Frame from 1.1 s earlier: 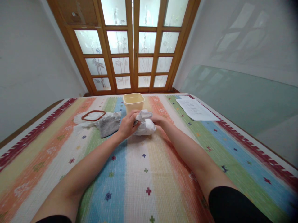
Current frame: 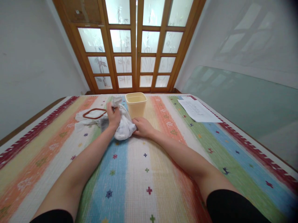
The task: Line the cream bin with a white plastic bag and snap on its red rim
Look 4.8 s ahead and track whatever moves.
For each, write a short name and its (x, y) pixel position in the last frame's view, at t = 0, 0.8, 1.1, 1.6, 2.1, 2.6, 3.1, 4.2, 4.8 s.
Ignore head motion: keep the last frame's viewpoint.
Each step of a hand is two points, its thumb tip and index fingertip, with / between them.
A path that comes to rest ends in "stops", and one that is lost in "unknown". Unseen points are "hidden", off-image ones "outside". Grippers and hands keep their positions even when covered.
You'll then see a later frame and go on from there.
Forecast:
bundled white plastic bag: (123, 124) (137, 110) (141, 111) (143, 112) (140, 118) (159, 115) (182, 102) (177, 104) (173, 105)
left hand: (117, 105)/(116, 106) (127, 109)/(127, 105) (139, 120)/(137, 109) (140, 122)/(141, 117) (138, 120)/(139, 117) (138, 122)/(140, 117) (141, 124)/(144, 121) (143, 126)/(146, 123) (142, 127)/(146, 124)
right hand: (132, 132)/(131, 125) (145, 108)/(142, 109) (146, 105)/(142, 106) (146, 109)/(145, 107) (144, 118)/(141, 110) (161, 113)/(159, 110) (186, 101)/(190, 99) (182, 103)/(187, 95) (176, 105)/(177, 100)

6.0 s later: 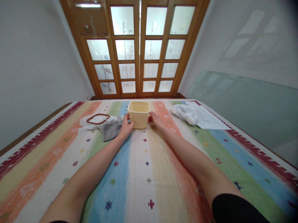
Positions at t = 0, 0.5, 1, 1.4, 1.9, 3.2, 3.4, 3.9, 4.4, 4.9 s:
grey cleaning cloth: (111, 129) (111, 129) (113, 132) (113, 133) (121, 131) (136, 120) (137, 122) (144, 106) (141, 119) (140, 123)
left hand: (134, 122)/(131, 113) (121, 118)/(121, 117) (118, 130)/(119, 123) (118, 127)/(117, 126) (127, 118)/(126, 121) (129, 110)/(130, 111) (128, 112)/(129, 110) (137, 124)/(131, 111) (137, 126)/(134, 116) (128, 117)/(133, 116)
right hand: (150, 112)/(148, 115) (151, 113)/(149, 116) (158, 109)/(155, 112) (163, 104)/(158, 108) (136, 121)/(135, 123) (142, 114)/(140, 113) (141, 113)/(140, 113) (151, 111)/(147, 106) (144, 120)/(139, 117) (144, 122)/(139, 121)

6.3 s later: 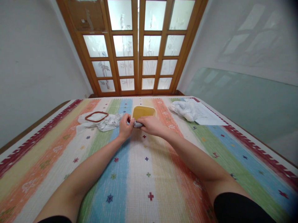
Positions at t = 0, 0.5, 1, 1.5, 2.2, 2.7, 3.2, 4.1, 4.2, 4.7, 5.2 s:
cream plastic bin: (144, 114) (144, 116) (147, 118) (144, 116) (149, 118) (147, 116) (145, 118) (143, 117) (143, 117) (149, 118) (150, 120)
grey cleaning cloth: (138, 124) (135, 126) (143, 120) (137, 125) (145, 118) (139, 124) (139, 120) (134, 124) (135, 123) (142, 116) (144, 118)
left hand: (133, 118)/(130, 122) (133, 118)/(130, 124) (139, 123)/(135, 128) (134, 119)/(131, 124) (142, 124)/(137, 129) (137, 119)/(133, 124) (135, 119)/(133, 125) (132, 117)/(130, 123) (133, 118)/(131, 124) (140, 120)/(136, 126) (143, 124)/(139, 130)
right hand: (140, 127)/(140, 127) (136, 129)/(137, 132) (137, 126)/(136, 128) (136, 128)/(138, 131) (140, 128)/(138, 128) (137, 128)/(140, 131) (136, 125)/(138, 126) (136, 129)/(136, 130) (136, 127)/(137, 128) (144, 118)/(144, 117) (142, 121)/(140, 120)

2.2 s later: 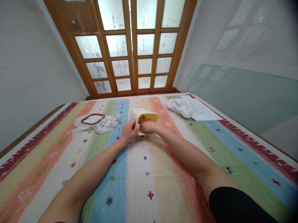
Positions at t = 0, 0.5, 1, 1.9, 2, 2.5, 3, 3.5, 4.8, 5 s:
grey cleaning cloth: (142, 118) (136, 124) (136, 120) (130, 124) (132, 123) (139, 115) stops
left hand: (139, 124)/(134, 129) (134, 119)/(130, 125) (132, 120)/(130, 125) (129, 118)/(127, 124) (130, 118)/(128, 124) (136, 120)/(132, 126) (140, 124)/(136, 130) (137, 122)/(134, 128) stops
right hand: (137, 128)/(136, 128) (134, 128)/(137, 131) (133, 125)/(135, 126) (133, 129)/(133, 130) (133, 127)/(134, 128) (140, 117)/(141, 116) (139, 121)/(137, 120) (137, 124)/(134, 122) (135, 123)/(136, 116) (136, 123)/(135, 117)

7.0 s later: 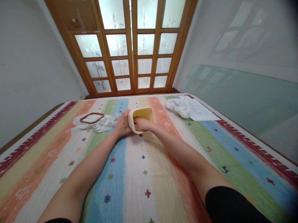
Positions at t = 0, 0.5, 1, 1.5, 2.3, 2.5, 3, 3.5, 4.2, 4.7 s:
right hand: (130, 126)/(129, 124) (131, 126)/(134, 126) (130, 124)/(134, 125) (130, 125)/(129, 123) (130, 122)/(133, 119) (132, 121)/(132, 116) (130, 126)/(127, 124) (131, 123)/(132, 118) (126, 123)/(122, 116) (130, 125)/(128, 122)

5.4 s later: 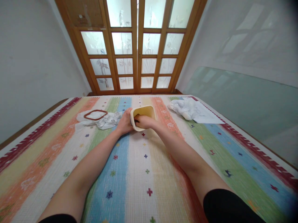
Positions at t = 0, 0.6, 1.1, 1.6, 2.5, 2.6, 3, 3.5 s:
cream plastic bin: (143, 116) (146, 118) (145, 117) (143, 117) (143, 115) (142, 116) (145, 118) (137, 111)
grey cleaning cloth: (136, 119) hidden hidden (139, 114) (133, 120) (133, 122) (137, 122) (128, 118)
left hand: (138, 126)/(134, 110) (134, 121)/(135, 110) (139, 128)/(136, 110) (137, 124)/(134, 108) (140, 128)/(136, 113) (141, 129)/(136, 112) (140, 130)/(138, 111) (138, 125)/(130, 106)

